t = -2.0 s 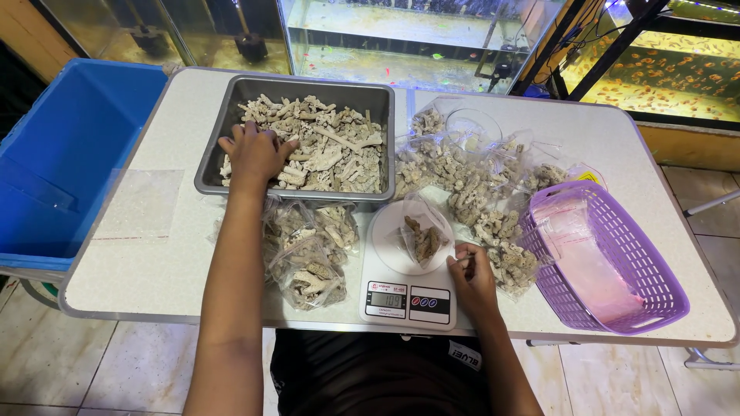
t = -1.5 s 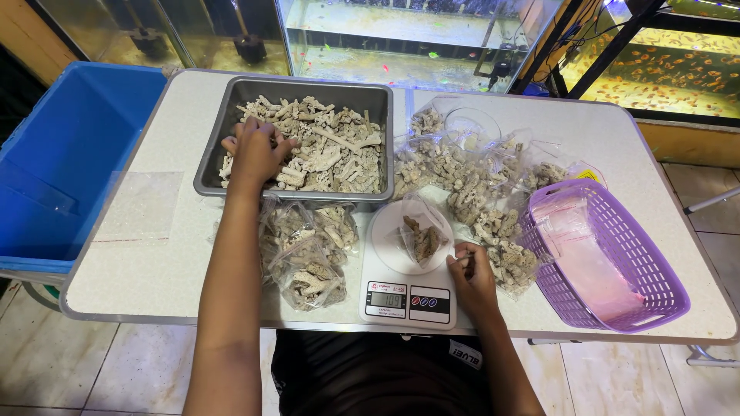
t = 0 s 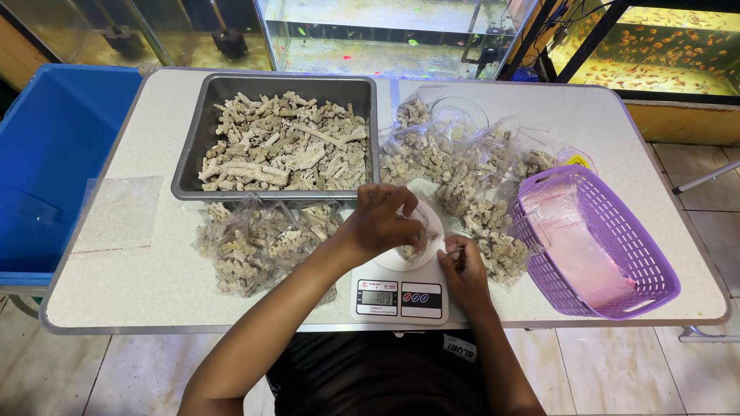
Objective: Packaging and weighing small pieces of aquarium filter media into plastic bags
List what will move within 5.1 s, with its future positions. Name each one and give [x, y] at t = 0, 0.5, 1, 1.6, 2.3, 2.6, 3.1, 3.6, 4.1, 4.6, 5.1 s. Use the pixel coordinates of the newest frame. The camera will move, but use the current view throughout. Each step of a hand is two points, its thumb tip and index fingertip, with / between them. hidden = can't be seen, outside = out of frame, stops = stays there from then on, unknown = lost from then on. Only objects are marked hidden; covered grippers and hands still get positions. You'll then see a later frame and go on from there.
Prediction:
clear plastic bag of coral pieces: [423, 237] [413, 233] stops
left hand: [425, 237]/[408, 229] [403, 236]/[394, 223] [403, 240]/[396, 227] [412, 240]/[406, 233] [379, 211]/[380, 205] [297, 154]/[304, 137] [221, 159]/[220, 154] [212, 156]/[205, 155] [224, 159]/[216, 158] [225, 160]/[218, 163] [230, 159]/[225, 155]
right hand: [442, 250]/[450, 245] [441, 251]/[449, 247] [442, 251]/[450, 247] [434, 235]/[411, 232] [447, 233]/[420, 230] [441, 229]/[421, 221] [445, 229]/[438, 222] [450, 227]/[452, 221] stops

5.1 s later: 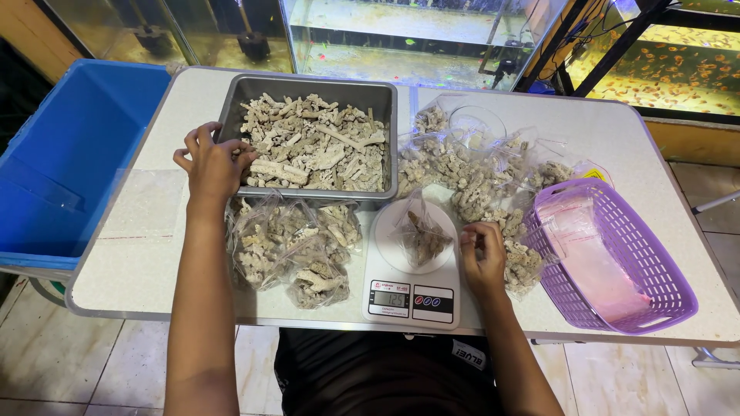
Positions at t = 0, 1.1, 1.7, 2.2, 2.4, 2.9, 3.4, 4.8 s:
left hand: [253, 156]/[248, 152] [276, 130]/[270, 132] [416, 217]/[400, 215] [425, 217]/[416, 210] [408, 208]/[410, 205] [373, 230]/[402, 228] [396, 224]/[398, 223] [292, 148]/[294, 144]
right hand: [465, 232]/[465, 228] [466, 235]/[465, 230] [468, 233]/[467, 230] [468, 233]/[467, 230] [467, 233]/[467, 230] [445, 241]/[436, 233] [454, 231]/[452, 228] [456, 257]/[466, 269]

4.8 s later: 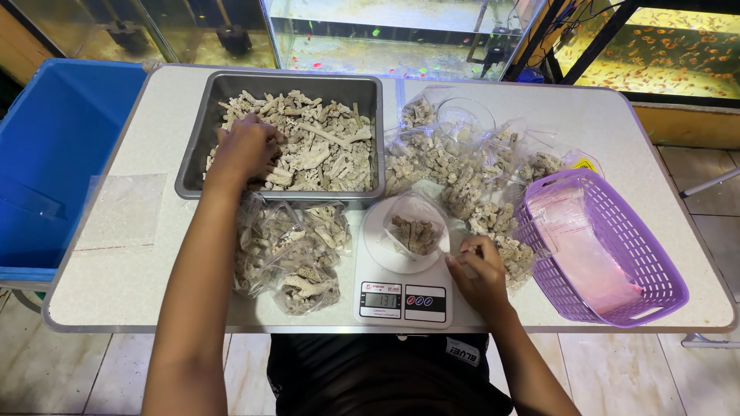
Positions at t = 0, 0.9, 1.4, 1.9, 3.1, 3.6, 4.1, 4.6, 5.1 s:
clear plastic bag of coral pieces: [415, 230] [415, 230] [415, 230] [415, 230] [420, 236] [428, 243] [434, 241] [433, 240] [429, 234]
long thick coral piece: hidden hidden [285, 125] [346, 130] [428, 217] hidden hidden hidden [433, 224]
left hand: [275, 148]/[277, 143] [301, 138]/[290, 132] [286, 112]/[278, 109] [352, 116]/[347, 102] [427, 220]/[437, 203] [445, 215]/[446, 213] [449, 206]/[434, 212] [439, 195]/[436, 198] [436, 219]/[432, 178]
right hand: [447, 255]/[457, 266] [446, 252]/[452, 266] [447, 249]/[451, 267] [449, 253]/[452, 259] [443, 216]/[449, 222] [452, 211]/[452, 219] [451, 211]/[454, 219] [449, 214]/[450, 215] [449, 211]/[454, 213]

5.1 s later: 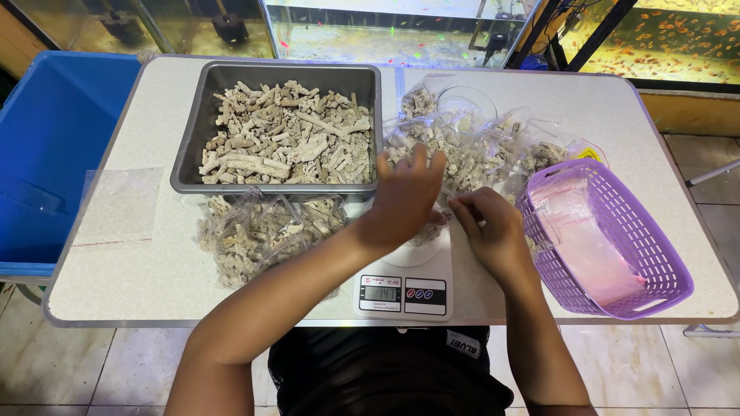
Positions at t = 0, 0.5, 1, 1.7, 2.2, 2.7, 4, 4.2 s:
long thick coral piece: [432, 216] [425, 216] [414, 216] [414, 216] [414, 216] [414, 216] hidden hidden
left hand: [435, 211]/[432, 169] [423, 217]/[420, 178] [412, 202]/[403, 169] [300, 131]/[303, 127] [265, 131]/[268, 117] [261, 130]/[256, 121] [425, 205]/[405, 194] [424, 201]/[410, 193]
right hand: [448, 202]/[454, 204] [449, 203]/[454, 202] [448, 209]/[457, 202] [452, 258]/[458, 250] [456, 259]/[450, 259] [453, 259]/[452, 251] [453, 258]/[450, 260] [453, 258]/[449, 261]

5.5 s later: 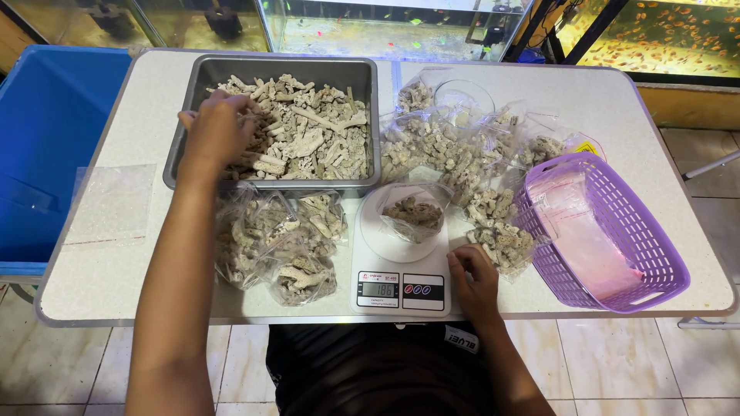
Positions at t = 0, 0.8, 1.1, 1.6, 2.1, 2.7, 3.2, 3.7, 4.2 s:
left hand: [250, 123]/[256, 116] [211, 116]/[210, 111] [202, 114]/[219, 101] [200, 94]/[207, 97] [286, 80]/[279, 83] [423, 198]/[411, 193] [426, 203]/[417, 194] [403, 205]/[376, 214] [372, 208]/[357, 210]

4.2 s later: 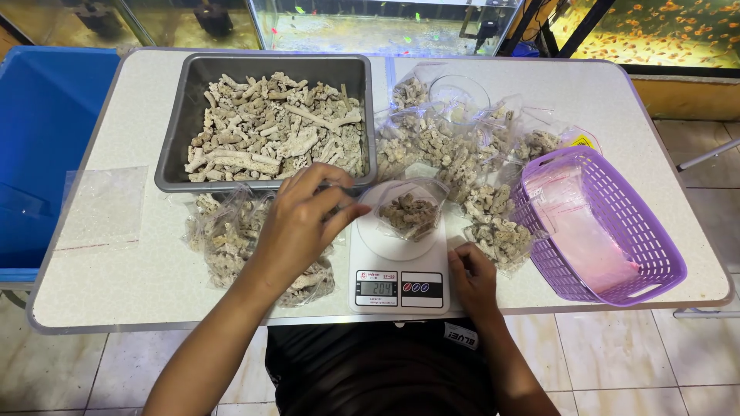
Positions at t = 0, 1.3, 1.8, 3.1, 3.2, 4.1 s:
clear plastic bag of coral pieces: [409, 213] [413, 217] [445, 203] [529, 133] stops
left hand: [367, 209]/[352, 211] [392, 216]/[382, 211] [405, 202]/[407, 197] [400, 255]/[381, 259] [399, 245]/[381, 252] [382, 245]/[389, 240]
right hand: [453, 250]/[452, 263] [442, 223]/[451, 218] [470, 188]/[473, 189] [554, 117]/[552, 106] [556, 114]/[553, 99] [453, 239]/[443, 222]

